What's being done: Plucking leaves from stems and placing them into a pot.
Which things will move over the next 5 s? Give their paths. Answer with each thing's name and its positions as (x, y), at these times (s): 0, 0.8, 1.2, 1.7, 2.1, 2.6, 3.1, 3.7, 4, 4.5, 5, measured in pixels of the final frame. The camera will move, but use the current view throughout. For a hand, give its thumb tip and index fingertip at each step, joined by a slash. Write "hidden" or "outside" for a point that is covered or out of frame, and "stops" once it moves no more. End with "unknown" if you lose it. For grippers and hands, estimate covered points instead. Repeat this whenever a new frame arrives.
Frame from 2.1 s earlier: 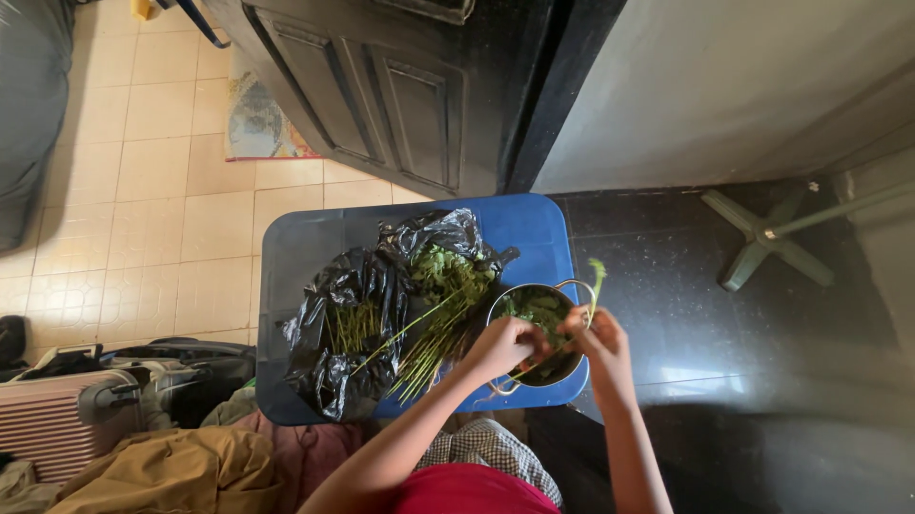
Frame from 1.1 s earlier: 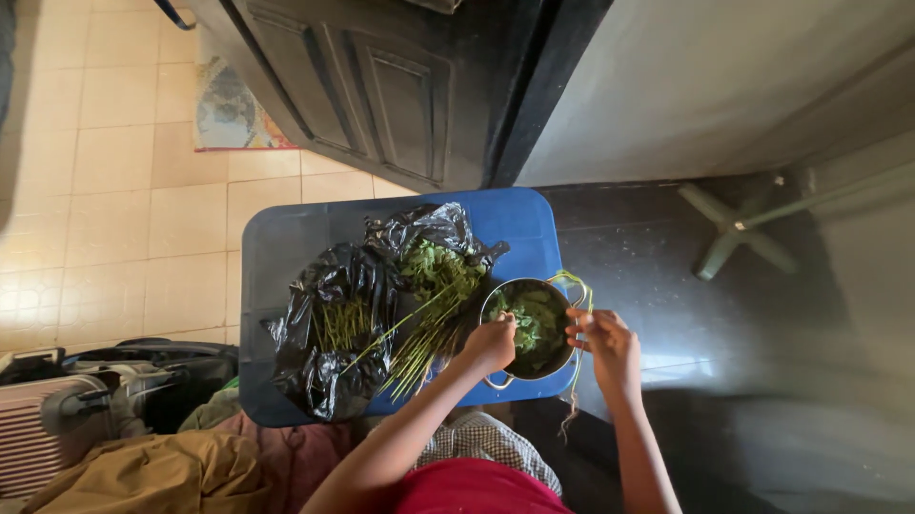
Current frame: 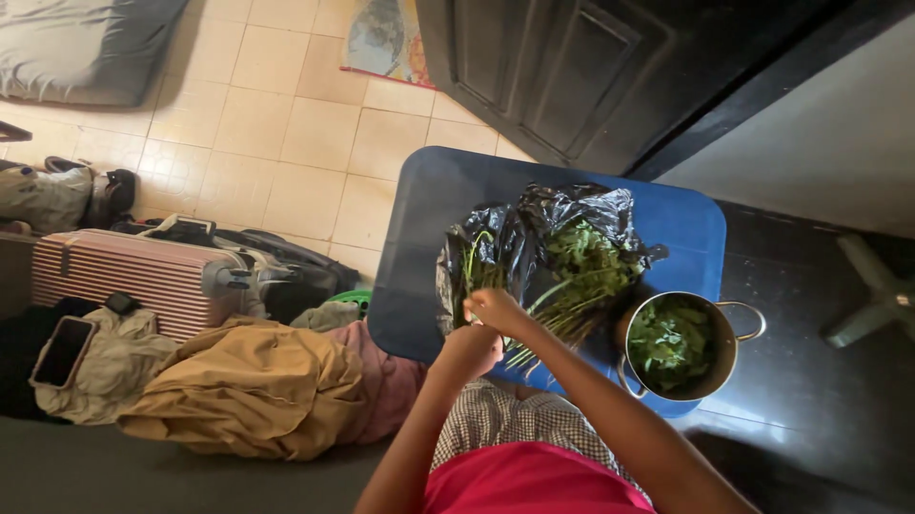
left hand: (495, 349)/(490, 353) (482, 199)/(486, 206) (481, 214)/(483, 216) (525, 261)/(523, 254) (564, 297)/(566, 291) (581, 288)/(579, 291) (561, 277)/(560, 277) (597, 269)/(584, 262) (595, 262)/(582, 253) (586, 264)/(586, 256) (591, 263)/(596, 254)
right hand: (466, 304)/(469, 316) (473, 310)/(479, 317) (494, 297)/(492, 299) (579, 301)/(577, 293) (583, 322)/(587, 301) (602, 308)/(594, 293) (629, 279)/(620, 257) (593, 282)/(594, 260) (602, 278)/(596, 254) (611, 271)/(623, 248) (623, 257)/(623, 247)

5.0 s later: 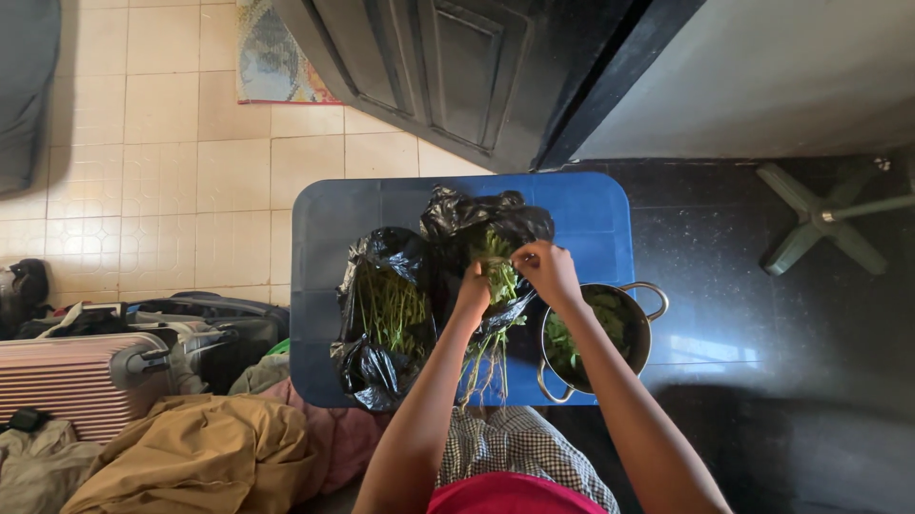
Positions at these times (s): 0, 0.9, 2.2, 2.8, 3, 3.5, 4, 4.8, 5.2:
black plastic bag of leafy greens: (486, 223) (484, 224) (491, 232) (499, 232) (503, 229) (499, 232) (501, 233) (494, 228) (492, 217)
left hand: (496, 273)/(500, 262) (493, 273)/(500, 265) (486, 291)/(497, 274) (489, 289)/(500, 273) (492, 291)/(507, 273) (495, 278)/(501, 270) (497, 294)/(502, 276) (499, 286)/(490, 277) (497, 286)/(491, 285)
right hand: (517, 264)/(515, 255) (515, 268)/(511, 260) (522, 266)/(513, 262) (526, 273)/(524, 271) (533, 267)/(536, 268) (538, 278)/(538, 275) (506, 280)/(524, 270) (524, 283)/(517, 272) (528, 281)/(515, 274)

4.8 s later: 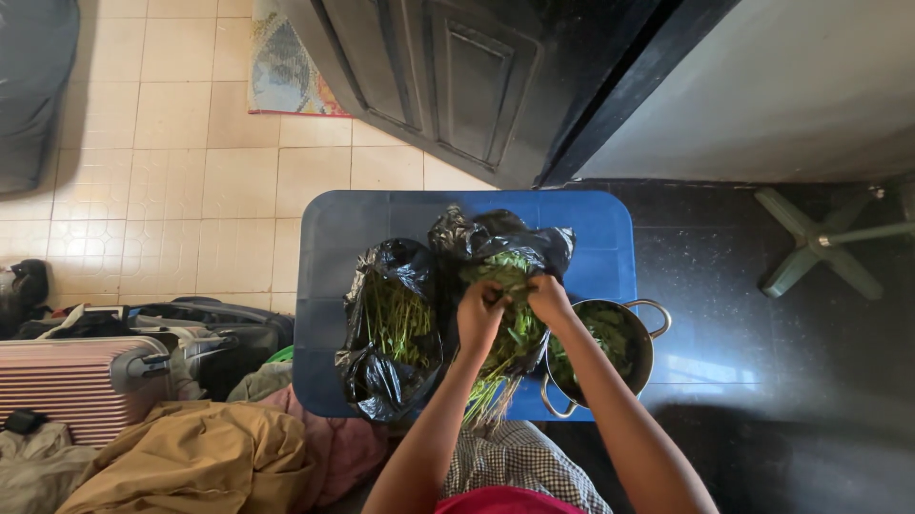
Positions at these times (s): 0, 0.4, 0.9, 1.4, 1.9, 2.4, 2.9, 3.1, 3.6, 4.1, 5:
bunch of leafy greens: (510, 317) (513, 314) (510, 314) (510, 319) (505, 314) (505, 304) (503, 297) (508, 298) (504, 304) stops
black plastic bag of leafy greens: (502, 240) (500, 229) (505, 234) (504, 230) (501, 227) (493, 210) (492, 212) (494, 207) (488, 215) (487, 219) (480, 217)
left hand: (508, 298)/(498, 288) (506, 299)/(500, 297) (503, 287)/(503, 282) (509, 296)/(508, 289) (493, 274)/(493, 272) (502, 291)/(501, 282) (513, 291)/(507, 285) (518, 292)/(506, 286) (513, 304)/(505, 296) (509, 308)/(507, 295) (499, 299)/(498, 293)

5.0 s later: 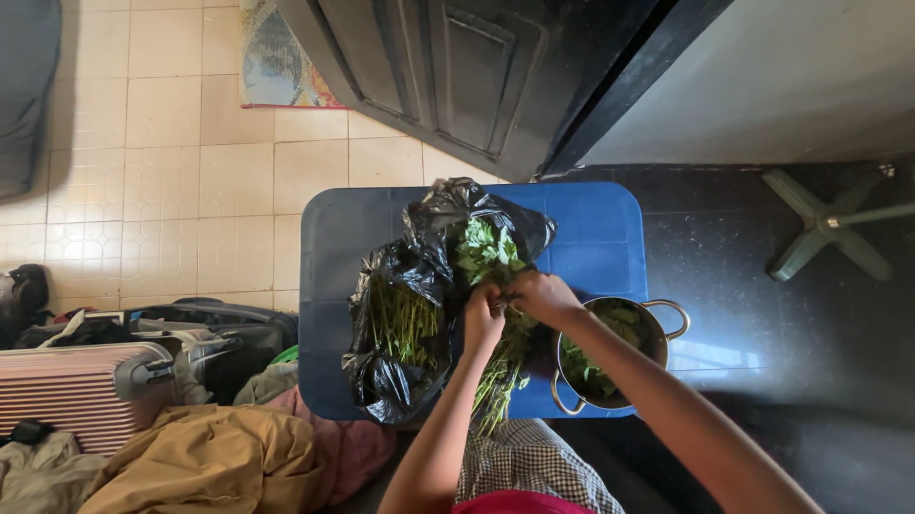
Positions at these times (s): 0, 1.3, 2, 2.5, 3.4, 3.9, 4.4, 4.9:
bunch of leafy greens: (505, 307) (501, 305) (494, 302) (500, 312) (502, 319) (492, 324) stops
black plastic bag of leafy greens: (476, 217) (472, 217) (500, 222) (508, 230) (499, 229) (494, 232) (495, 232) (508, 238)
thin tying string: hidden (507, 288) (534, 285) (516, 294) (498, 287) (505, 290) (498, 290) (516, 288)
left hand: (498, 299)/(497, 294) (499, 290)/(485, 289) (483, 274)/(500, 280) (492, 278)/(514, 291) (494, 286)/(492, 291) (514, 288)/(504, 287) (496, 284)/(485, 276) (493, 286)/(497, 284)
right hand: (514, 305)/(506, 294) (517, 279)/(514, 278) (555, 268)/(553, 269) (530, 300)/(535, 293) (509, 289)/(514, 290) (491, 299)/(513, 283) (517, 284)/(512, 276) (551, 270)/(537, 278)

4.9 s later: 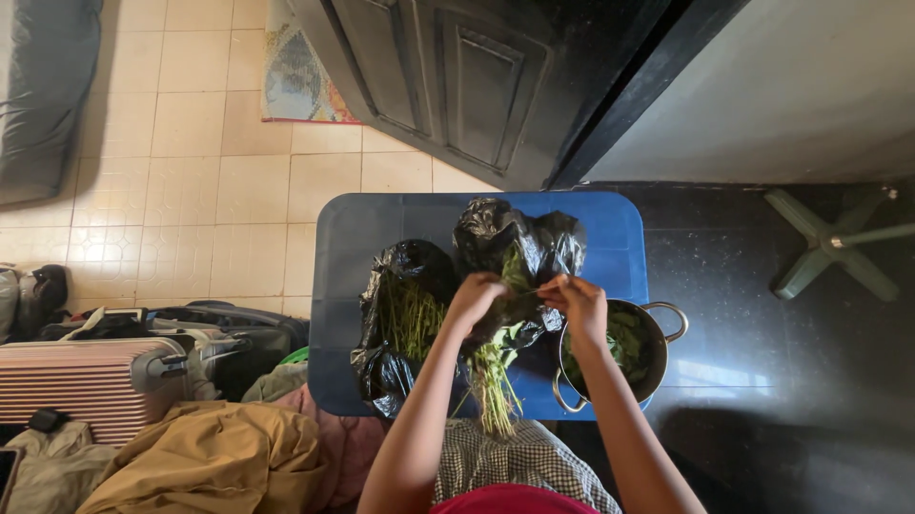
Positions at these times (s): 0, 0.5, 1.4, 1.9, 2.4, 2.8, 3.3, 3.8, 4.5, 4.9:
black plastic bag of leafy greens: (519, 244) (513, 248) (499, 246) (503, 240) (503, 241) (501, 241) (501, 245) (499, 241) (498, 238) (512, 244)
thin tying string: (526, 293) (547, 288) (531, 292) (515, 291) hidden hidden hidden (510, 292) (512, 272) (535, 269)
left hand: (504, 290)/(507, 289) (493, 290)/(498, 285) (508, 294)/(508, 293) (514, 297)/(517, 296) (511, 298)/(515, 302) (508, 300)/(511, 299) (493, 290)/(507, 296) (500, 288)/(492, 299) (496, 271)/(502, 272) (513, 289)/(506, 280)
right hand: (561, 276)/(547, 284) (633, 276)/(621, 284) (541, 305)/(541, 285) (519, 285)/(518, 276) (523, 303)/(522, 305) (526, 303)/(521, 300) (528, 318)/(517, 310) (520, 297)/(517, 302) (526, 280)/(522, 278) (536, 272)/(535, 297)

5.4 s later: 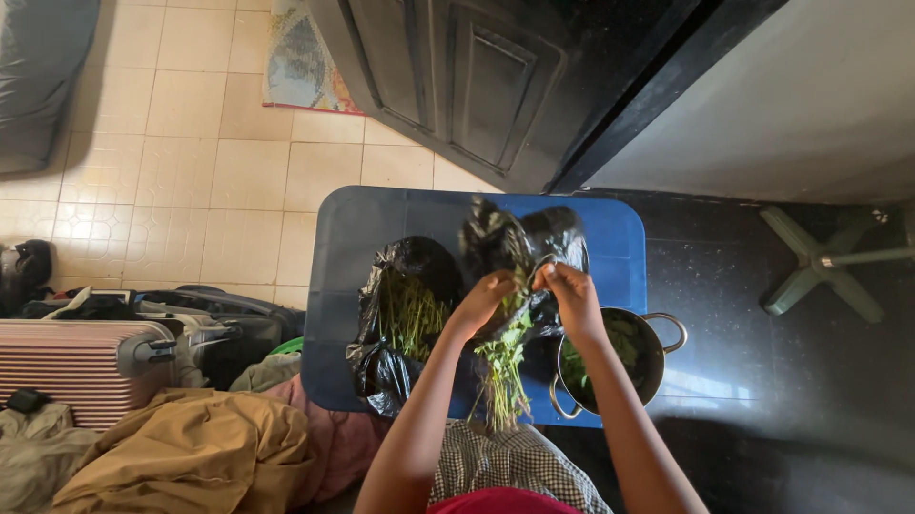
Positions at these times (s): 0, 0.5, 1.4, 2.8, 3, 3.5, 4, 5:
thin tying string: (538, 270) (537, 282) (517, 320) hidden hidden (506, 284) (511, 287) (526, 296)
left hand: (515, 281)/(519, 285) (514, 287)/(517, 288) (503, 281)/(507, 280) (504, 297)/(509, 283) (491, 279)/(505, 283) (488, 278)/(492, 279) (524, 290)/(519, 298) (500, 298)/(483, 271)
right hand: (549, 266)/(538, 286) (590, 278)/(584, 302) (522, 338)/(538, 333) (525, 299)/(522, 305) (522, 291)/(530, 307) (508, 302)/(512, 301) (528, 297)/(524, 282) (555, 295)/(546, 315)

